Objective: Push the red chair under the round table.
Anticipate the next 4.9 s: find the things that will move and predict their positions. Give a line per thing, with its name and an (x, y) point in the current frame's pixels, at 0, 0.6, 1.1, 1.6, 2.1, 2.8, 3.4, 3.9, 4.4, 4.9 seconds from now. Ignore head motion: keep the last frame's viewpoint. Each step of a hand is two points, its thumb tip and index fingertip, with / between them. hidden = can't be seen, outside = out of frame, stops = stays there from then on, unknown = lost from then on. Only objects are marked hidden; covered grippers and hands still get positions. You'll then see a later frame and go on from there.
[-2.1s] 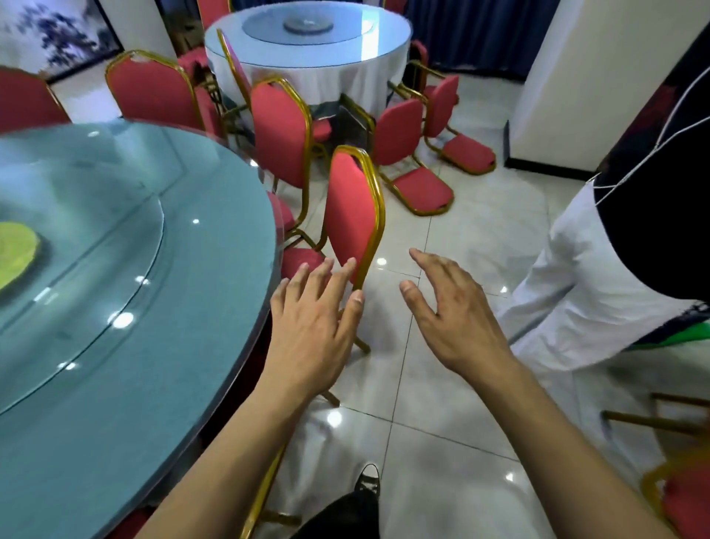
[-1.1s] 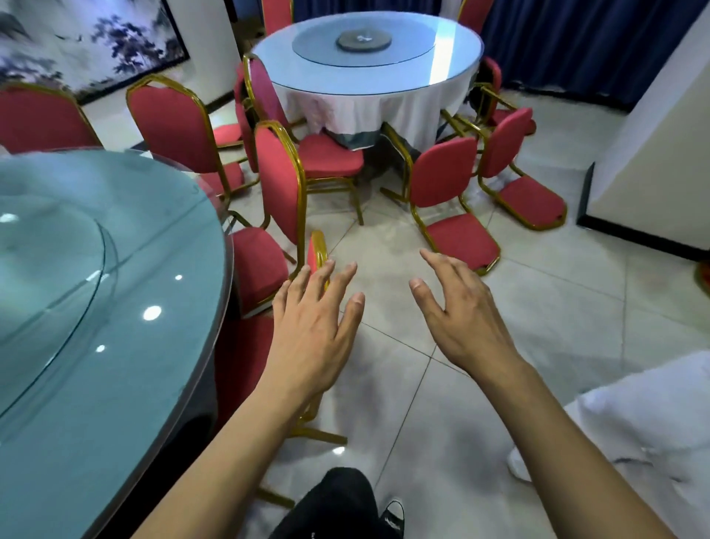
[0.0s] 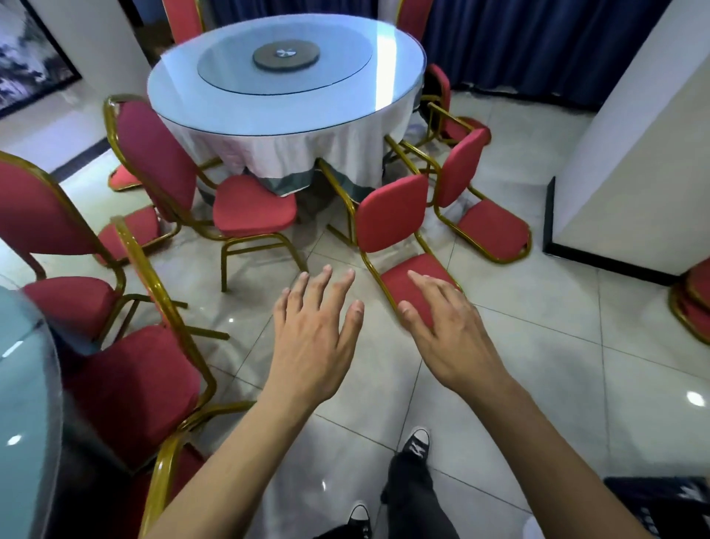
left hand: (356, 298)/(350, 265) (434, 165)/(419, 155) (428, 110)/(416, 105) (437, 76)/(424, 74) (519, 56)/(501, 54) (622, 47)/(600, 46) (587, 45)/(565, 49) (553, 106)/(536, 108) (513, 199)/(499, 201) (490, 229)/(478, 228)
right hand: (408, 297)/(413, 268) (470, 166)/(468, 155) (456, 113)/(454, 106) (459, 80)/(457, 75) (537, 55)/(529, 52) (643, 46)/(634, 43) (598, 48)/(587, 46) (564, 102)/(557, 95) (525, 188)/(519, 182) (507, 216)/(504, 206)

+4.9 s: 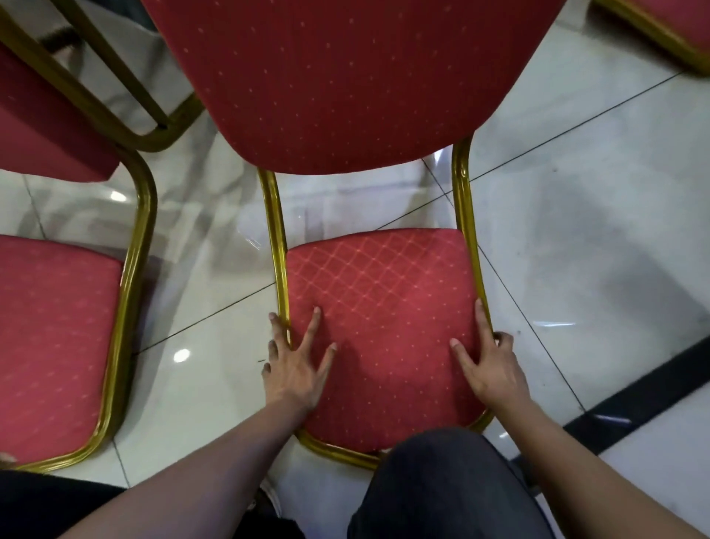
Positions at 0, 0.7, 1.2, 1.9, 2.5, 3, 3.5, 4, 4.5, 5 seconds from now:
red chair with gold frame: (366, 161) (371, 107) outside hidden hidden hidden hidden hidden outside outside
left hand: (336, 343)/(314, 307) (326, 381)/(275, 310) unknown
right hand: (452, 337)/(481, 301) (501, 338)/(544, 283) outside unknown

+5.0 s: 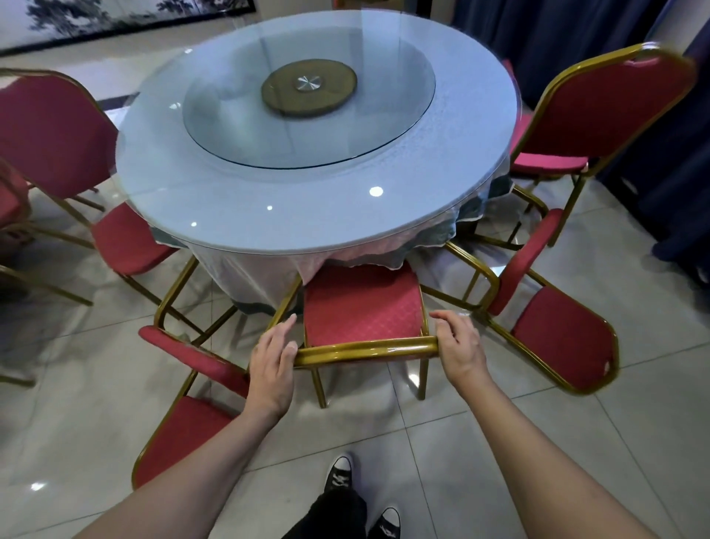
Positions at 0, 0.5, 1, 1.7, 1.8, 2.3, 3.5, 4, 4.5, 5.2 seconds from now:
red chair with gold frame: (364, 325) (361, 319) (360, 316) (377, 309) stops
left hand: (288, 341)/(295, 318) (282, 320)/(285, 297) (284, 322)/(283, 302) (371, 282)/(371, 253) (397, 277)/(394, 248) (619, 264)/(584, 228) outside outside outside outside
right hand: (440, 319)/(430, 315) (436, 304)/(421, 298) (433, 300)/(427, 299) (491, 280)/(495, 251) (528, 280)/(529, 251) outside outside outside outside outside

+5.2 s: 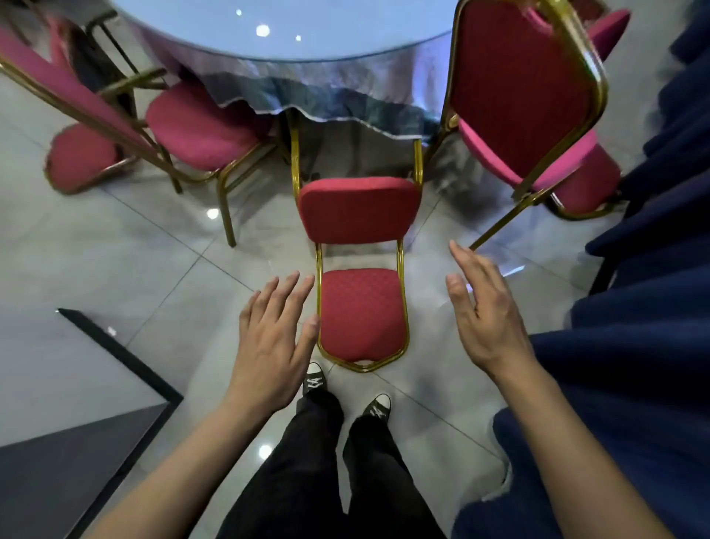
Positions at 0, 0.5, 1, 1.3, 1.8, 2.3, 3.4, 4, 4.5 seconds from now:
red chair with gold frame: (361, 239) (361, 239) (361, 239) (358, 294) (357, 290) (349, 284) (340, 257) (341, 193) (340, 184)
left hand: (313, 312)/(309, 276) (334, 321)/(331, 301) (342, 326)/(339, 312) (336, 327)/(330, 313) (340, 330)/(331, 312) (321, 337)/(314, 320) (269, 320)/(261, 314) (271, 194)/(286, 185) (263, 172)/(273, 160)
right hand: (454, 272)/(454, 241) (411, 306)/(414, 286) (393, 325)/(401, 310) (390, 327)/(400, 314) (384, 326)/(399, 311) (378, 339)/(393, 321) (383, 313)/(406, 302) (416, 189)/(413, 209) (397, 169)/(395, 168)

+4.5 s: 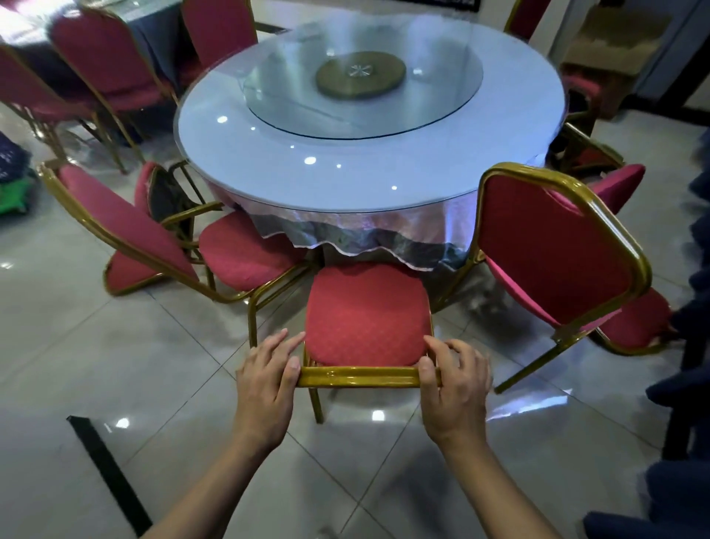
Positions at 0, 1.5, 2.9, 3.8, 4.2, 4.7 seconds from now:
red chair with gold frame: (367, 333) (349, 283) (385, 283) stops
left hand: (288, 353)/(300, 331) (269, 248)/(282, 241) (429, 145)/(442, 148) (591, 145)/(587, 151) (560, 162)/(550, 176) (548, 153)/(536, 174)
right hand: (429, 354)/(426, 342) (382, 258)/(385, 263) (554, 179)/(554, 175) outside/(699, 196) (627, 214)/(611, 227) (634, 209)/(609, 236)

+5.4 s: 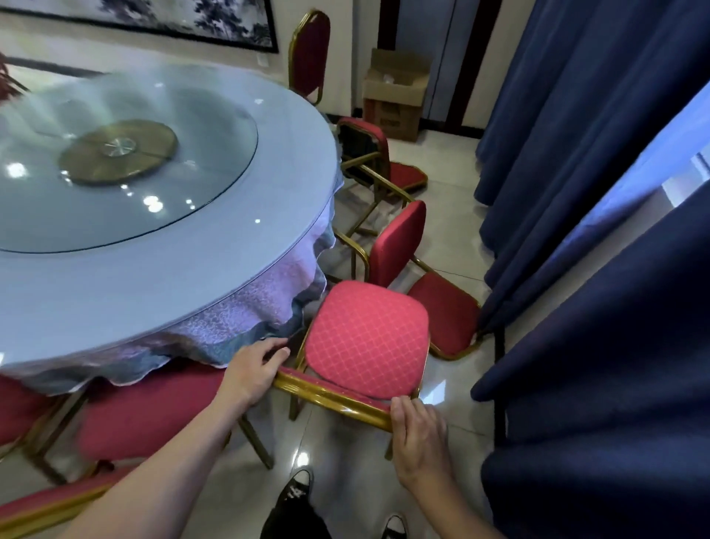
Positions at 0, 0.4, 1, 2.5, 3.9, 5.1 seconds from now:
red chair with gold frame: (362, 358) (349, 388) (336, 423) (343, 318) (342, 281) (421, 206)
left hand: (287, 355)/(289, 347) (283, 435)/(285, 429) (302, 518)/(296, 497) (342, 342)/(327, 341) (334, 297)/(315, 289) (476, 184)/(457, 179)
right hand: (400, 400)/(392, 423) (419, 436)/(422, 458) (445, 449)/(428, 455) (418, 270)/(404, 278) (397, 238)/(386, 246) (519, 152)/(505, 155)

